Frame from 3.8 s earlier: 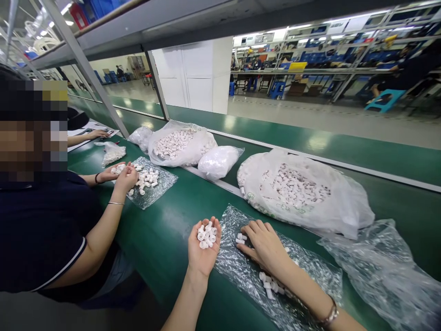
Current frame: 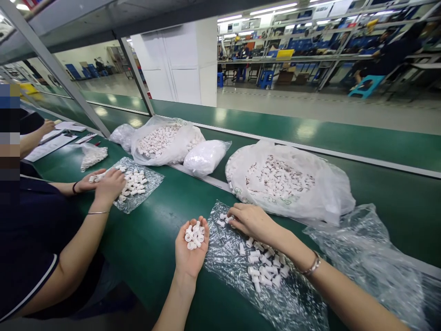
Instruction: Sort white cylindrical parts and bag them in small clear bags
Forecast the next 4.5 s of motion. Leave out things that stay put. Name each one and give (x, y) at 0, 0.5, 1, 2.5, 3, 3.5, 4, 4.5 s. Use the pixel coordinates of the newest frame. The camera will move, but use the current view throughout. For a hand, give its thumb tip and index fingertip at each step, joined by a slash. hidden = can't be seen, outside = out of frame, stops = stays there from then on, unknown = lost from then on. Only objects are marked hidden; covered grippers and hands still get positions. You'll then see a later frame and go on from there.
loose pile of white cylindrical parts: (266, 263) (266, 263) (265, 264) (267, 267) (267, 270) (263, 274) (263, 273) (266, 274)
right hand: (229, 222)/(230, 217) (234, 225)/(233, 218) (255, 246)/(248, 235) (271, 246)/(269, 243) (247, 231)/(244, 228) (252, 258)/(249, 254) (248, 244)/(242, 250) (262, 253)/(259, 252)

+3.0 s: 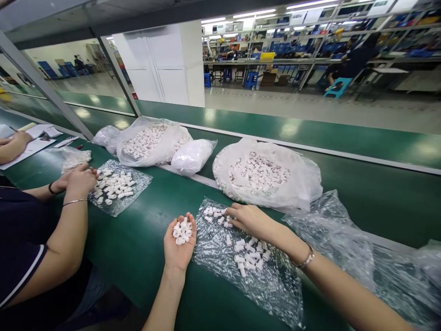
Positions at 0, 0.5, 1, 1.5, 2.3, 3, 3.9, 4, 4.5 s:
loose pile of white cylindrical parts: (251, 255) (247, 259) (247, 257) (249, 258) (247, 259) (250, 261) (250, 261) (250, 261) (246, 264)
right hand: (233, 222)/(230, 219) (238, 246)/(235, 243) (233, 233)/(228, 240) (246, 240)/(243, 240) (251, 246)/(247, 247) (261, 243)/(258, 239) (268, 253)/(260, 241) (265, 260)/(258, 245) (253, 271)/(247, 257)

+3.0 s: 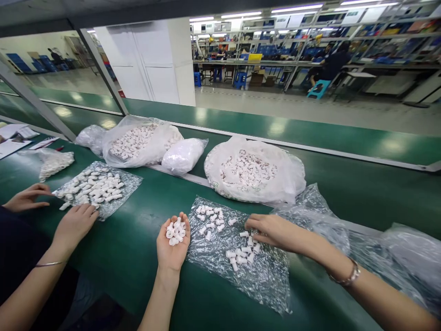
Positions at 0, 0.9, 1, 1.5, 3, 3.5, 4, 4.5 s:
handful of white cylindrical parts: (176, 231) (177, 231) (177, 231) (176, 231) (214, 233) (223, 238) (216, 235) (226, 241)
left hand: (171, 221)/(173, 219) (173, 221)/(174, 218) (172, 221)/(174, 218) (173, 221)/(174, 218) (208, 219)/(213, 212) (218, 222)/(227, 216) (211, 221)/(217, 213) (221, 223)/(231, 215)
right hand: (252, 237)/(249, 233) (258, 245)/(251, 235) (255, 252)/(249, 238) (245, 264)/(239, 251) (244, 234)/(237, 233) (236, 236)/(234, 232) (248, 233)/(242, 236) (242, 232)/(237, 225)

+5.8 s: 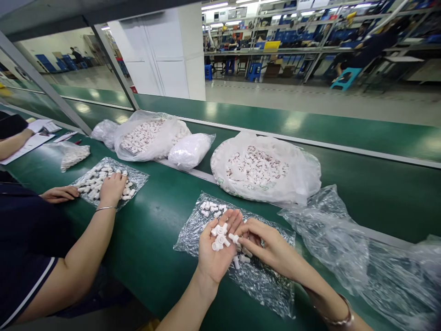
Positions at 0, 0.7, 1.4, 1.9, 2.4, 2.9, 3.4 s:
handful of white cylindrical parts: (220, 236) (223, 238) (230, 245) (219, 237) (215, 233) (227, 241) (217, 227)
left hand: (217, 218)/(227, 209) (219, 219)/(230, 211) (230, 224)/(244, 219) (216, 218)/(225, 209) (214, 217)/(222, 208) (225, 221)/(239, 216) (215, 216)/(225, 208)
right hand: (241, 237)/(237, 239) (235, 244)/(238, 245) (239, 242)/(231, 237) (243, 243)/(240, 236) (241, 243)/(237, 243) (230, 253)/(229, 250) (245, 238)/(247, 241)

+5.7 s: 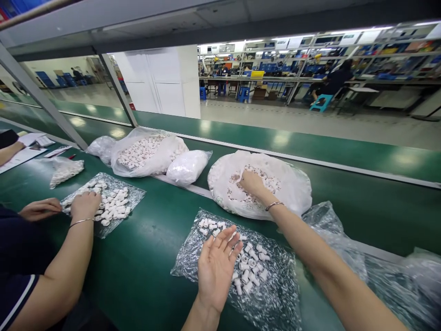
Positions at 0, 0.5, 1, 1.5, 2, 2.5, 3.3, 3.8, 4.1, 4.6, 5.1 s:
handful of white cylindrical parts: hidden (261, 175) (250, 220) (241, 252) (237, 252) (216, 244) (228, 249) (227, 249) (231, 254) (230, 252) (236, 258)
left hand: (212, 234)/(229, 227) (217, 235)/(234, 231) (243, 230)/(256, 227) (241, 235)/(251, 229) (230, 233)/(236, 227) (211, 230)/(214, 221) (221, 233)/(230, 226) (223, 234)/(232, 225) (227, 236)/(238, 229) (226, 235)/(237, 226) (231, 237)/(243, 229)
right hand: (236, 177)/(238, 174) (253, 165)/(251, 167) (240, 219)/(244, 227) (237, 253)/(236, 254) (266, 225)/(253, 225) (259, 233)/(251, 235) (241, 265)/(238, 260) (245, 252)/(238, 243) (247, 251)/(241, 249) (247, 247)/(242, 240) (248, 245)/(245, 245)

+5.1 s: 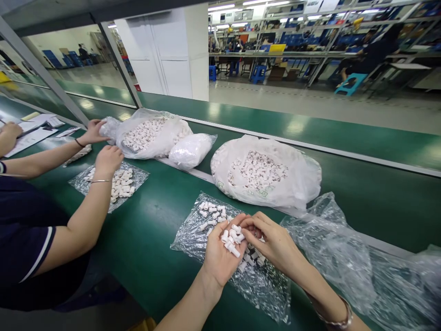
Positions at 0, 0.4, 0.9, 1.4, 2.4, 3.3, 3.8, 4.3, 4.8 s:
handful of white cylindrical parts: (232, 239) (232, 241) (227, 237) (222, 236) (222, 236) (222, 230) (237, 235) hidden hidden
left hand: (229, 220)/(242, 214) (230, 220)/(241, 215) (222, 217)/(234, 210) (218, 217)/(228, 208) (218, 216)/(229, 209) (215, 215)/(229, 208) (224, 218)/(241, 211) (206, 216)/(221, 205) (211, 213)/(225, 207)
right hand: (245, 228)/(242, 228) (245, 229)/(243, 229) (244, 235)/(237, 225) (245, 237)/(242, 231) (238, 245)/(241, 247) (240, 245)/(243, 238) (240, 240)/(240, 237) (255, 186)/(254, 187) (242, 167)/(244, 162)

